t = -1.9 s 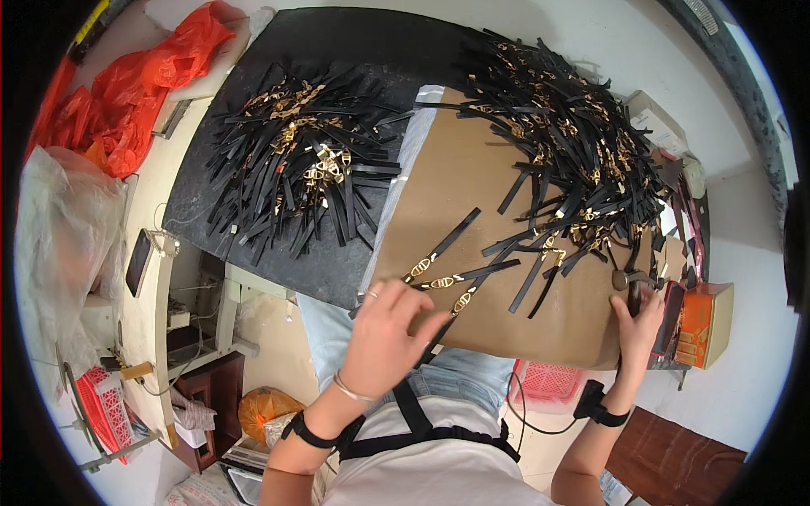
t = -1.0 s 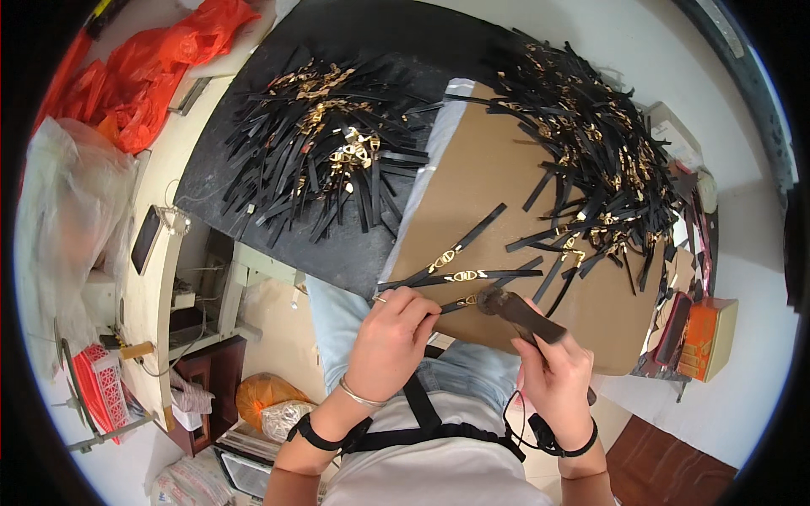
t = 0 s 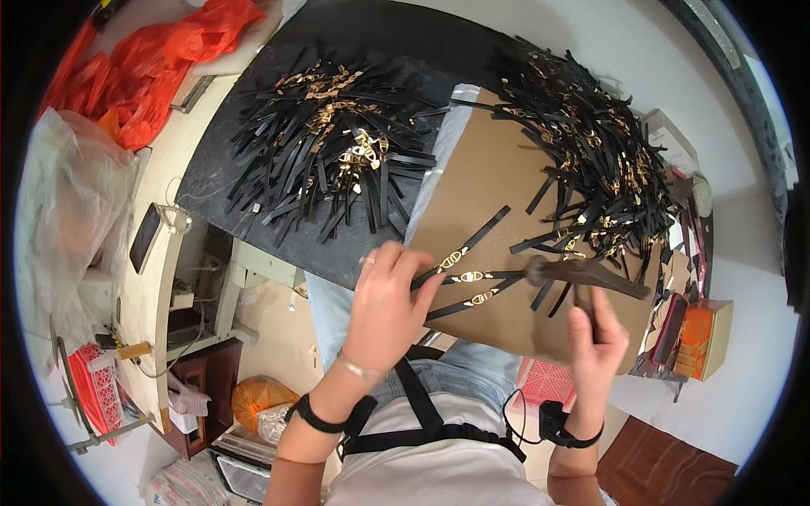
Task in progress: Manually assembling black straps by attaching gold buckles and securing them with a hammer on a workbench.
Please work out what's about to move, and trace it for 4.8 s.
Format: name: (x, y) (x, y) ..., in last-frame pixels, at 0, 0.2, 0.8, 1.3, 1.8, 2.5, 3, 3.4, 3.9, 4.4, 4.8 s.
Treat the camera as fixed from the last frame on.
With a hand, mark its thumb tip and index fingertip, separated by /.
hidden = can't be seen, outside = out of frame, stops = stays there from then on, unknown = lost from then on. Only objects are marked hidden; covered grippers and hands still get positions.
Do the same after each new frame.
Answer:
hammer: (583, 304) (618, 319) (615, 331) (613, 332) (611, 331) (629, 330) stops
black strap with gold buckle: (452, 259) (454, 266) (407, 178) (401, 184) stops
black strap with gold buckle: (470, 277) (470, 277) (470, 277) (474, 274) (459, 280) (494, 297) (513, 329) (517, 319) (521, 328) (514, 330) (508, 334)
left hand: (431, 279)/(426, 265) (448, 277)/(440, 259) (426, 219)/(419, 197) (444, 284)/(454, 273) (404, 296)/(421, 282) (474, 301)/(478, 295) (491, 338)/(489, 327) (498, 332)/(512, 307) (498, 335)/(516, 312) (491, 345)/(505, 318) (489, 335)/(487, 326)
right hand: (571, 311)/(587, 283) (609, 321)/(624, 299) (620, 322)/(625, 307) (621, 319)/(623, 303) (621, 321)/(625, 305) (604, 317)/(600, 303) (534, 316)/(514, 318) (522, 329)/(509, 322) (526, 326)/(516, 322) (530, 322)/(516, 321) (508, 332)/(505, 316)

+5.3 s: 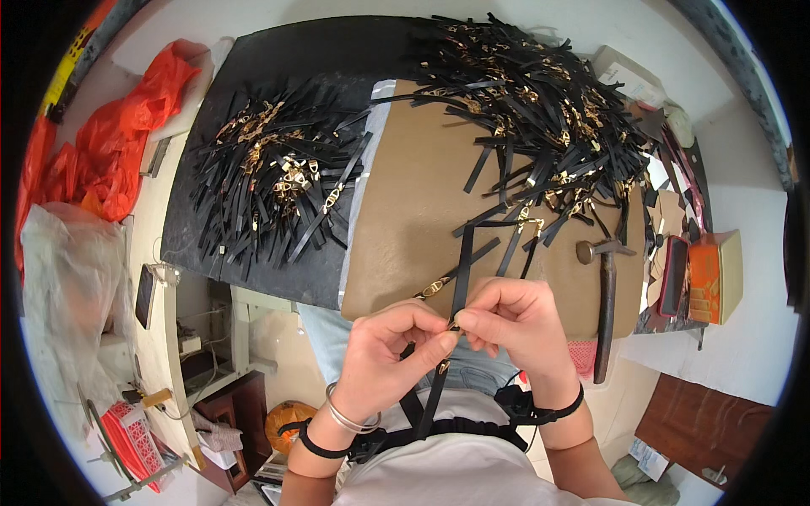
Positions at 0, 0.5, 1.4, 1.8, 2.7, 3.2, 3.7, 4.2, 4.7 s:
hammer: (607, 296) (607, 296) (607, 296) (607, 296) (607, 296) (608, 295) (577, 312) (507, 293) (630, 303)
black strap with gold buckle: (449, 344) (458, 347) (450, 331) (438, 341) (433, 337) (415, 271) (412, 269) (414, 270) (431, 272)
left hand: (451, 338)/(446, 332) (461, 347)/(459, 344) (443, 338)/(445, 336) (442, 344)/(438, 343) (440, 338)/(427, 340) (419, 278)/(414, 259) (406, 276)/(408, 251) (402, 278)/(403, 251) (431, 294)/(423, 277)
right hand: (461, 317)/(461, 320) (476, 326)/(477, 327) (460, 329)/(447, 314) (457, 332)/(440, 319) (450, 332)/(431, 318) (609, 284)/(623, 285) (564, 320)/(568, 309) (503, 290)/(506, 271) (647, 281)/(632, 290)

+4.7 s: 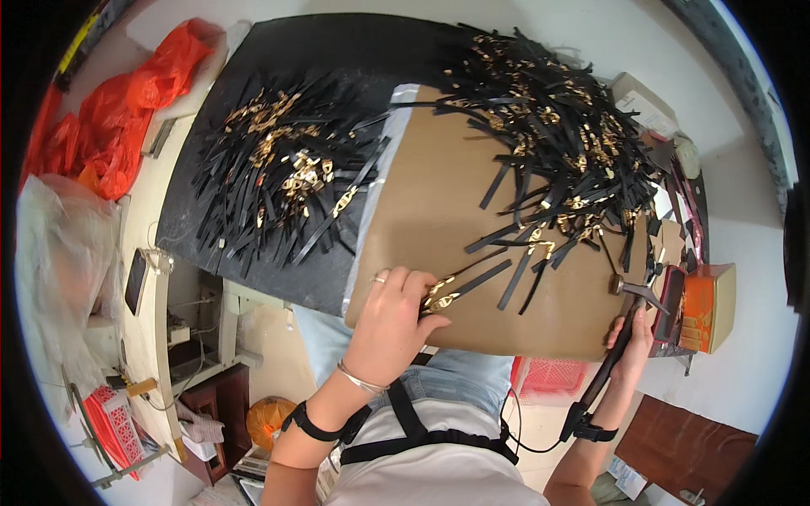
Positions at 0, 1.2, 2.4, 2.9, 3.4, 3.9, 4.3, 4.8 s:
hammer: (626, 329) (613, 329) (533, 360) (490, 338) (599, 332) (600, 331) (575, 343) (535, 326)
black strap with gold buckle: hidden (454, 282) (431, 310) (418, 297) hidden hidden hidden hidden
black strap with gold buckle: hidden (518, 252) (518, 252) (518, 252) (518, 252) (470, 293) stops
black strap with gold buckle: hidden hidden hidden hidden hidden (530, 227) (501, 240) (455, 261)
left hand: (437, 308)/(431, 291) (422, 293)/(413, 287) (387, 334)/(406, 320) (388, 312)/(395, 305) (485, 261)/(476, 250) (446, 289)/(432, 286) (444, 272)/(454, 258) (391, 314)/(407, 291)
right hand: (643, 309)/(628, 316) (624, 311)/(622, 297) (508, 356)/(514, 332) (471, 333)/(474, 304) (603, 313)/(609, 296) (609, 314)/(612, 298) (564, 339)/(568, 325) (513, 321)/(515, 292)

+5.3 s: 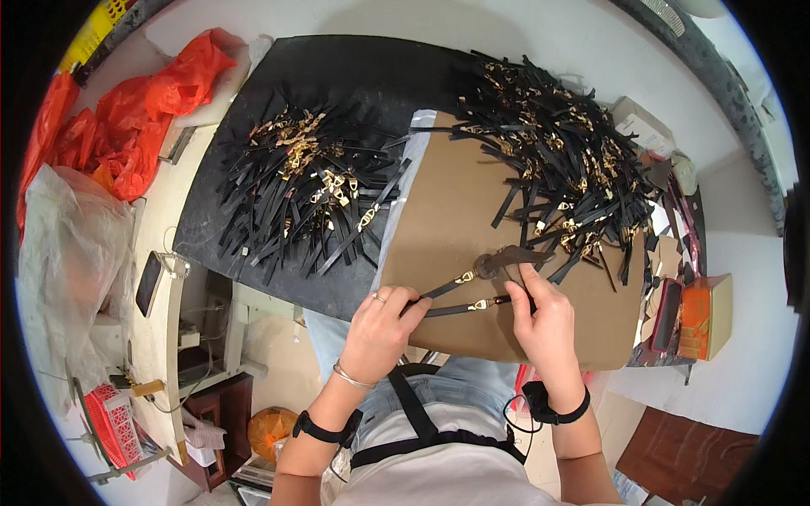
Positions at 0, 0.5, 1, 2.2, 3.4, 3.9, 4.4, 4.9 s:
hammer: (526, 292) (563, 318) (604, 331) (601, 331) (586, 357) (541, 362) (535, 336) (548, 323)
black strap with gold buckle: hidden hidden hidden (472, 298) (493, 316) (483, 324) stops
black strap with gold buckle: hidden hidden hidden (457, 302) (479, 287) (484, 288) (470, 311) (475, 309)
left hand: (410, 320)/(425, 302) (435, 317)/(424, 302) (292, 184)/(281, 172) (415, 320)/(423, 300) (475, 337)/(482, 326) (441, 318)/(445, 308) (431, 325)/(432, 318) (420, 290)/(415, 288)
right hand: (511, 286)/(519, 268) (545, 309)/(554, 290) (617, 314)/(616, 301) (616, 311)/(613, 298) (584, 351)/(587, 335) (516, 355)/(519, 327) (521, 334)/(525, 316) (529, 316)/(536, 303)

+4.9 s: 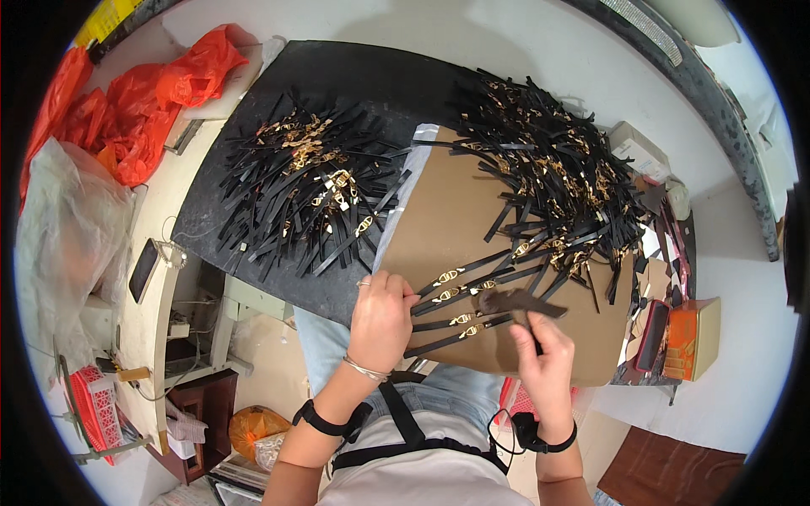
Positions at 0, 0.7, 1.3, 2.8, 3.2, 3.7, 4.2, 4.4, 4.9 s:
hammer: (533, 335) (511, 303) (495, 310) (498, 337) (593, 336) (595, 335) (587, 333) (587, 337) (585, 331)
black strap with gold buckle: (468, 333) (468, 333) (468, 333) (468, 333) (472, 324) (461, 316) hidden hidden hidden
black strap with gold buckle: (462, 319) (462, 319) (462, 319) (462, 319) (466, 316) (454, 302) hidden hidden hidden
left hand: (411, 297)/(406, 295) (408, 287)/(398, 283) (416, 300)/(408, 293) (413, 315)/(404, 288) (440, 331)/(424, 281) (423, 310)/(416, 297) (287, 166)/(270, 146) (461, 169)/(434, 178) (462, 249)/(452, 234)
right hand: (515, 327)/(522, 316) (496, 300)/(504, 289) (484, 305)/(492, 284) (474, 331)/(478, 305) (600, 320)/(608, 303) (613, 316)/(605, 304) (604, 316)/(599, 304) stops

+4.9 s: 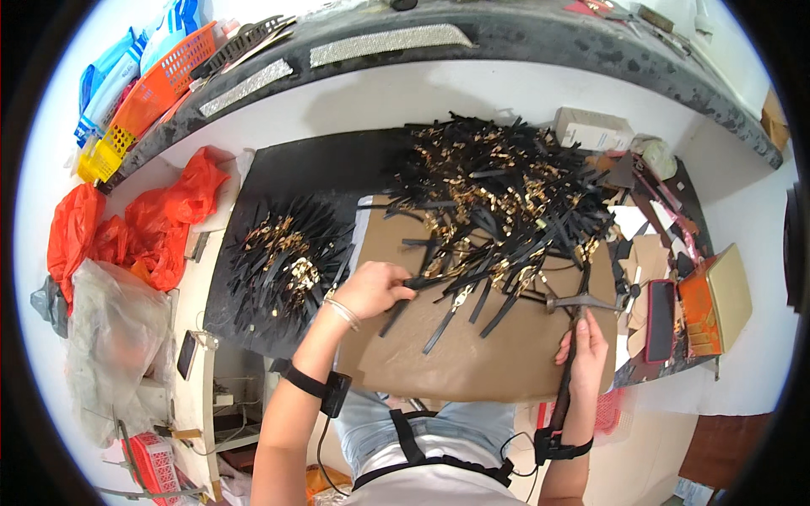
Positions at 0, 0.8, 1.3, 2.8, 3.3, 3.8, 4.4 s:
hammer: (575, 339) (519, 298) (536, 358) (425, 392) (444, 360) (504, 356) (510, 367)
black strap with gold buckle: hidden (400, 344) (403, 349) (402, 363) stops
black strap with gold buckle: hidden (373, 322) (373, 322) (381, 340) (389, 342) (404, 339) (404, 339)
black strap with gold buckle: (413, 286) (378, 282) stops
left hand: (412, 296)/(403, 286) (385, 360)/(381, 359) (396, 347)/(385, 345) (368, 365)/(369, 359) (371, 361)/(369, 357) (394, 328)/(390, 322) (393, 318)/(383, 313)
right hand: (583, 320)/(583, 308) (507, 290)/(518, 271) (531, 347)/(545, 326) (410, 390)/(403, 369) (432, 361)/(434, 342) (490, 356)/(501, 334) (496, 366)/(506, 342)

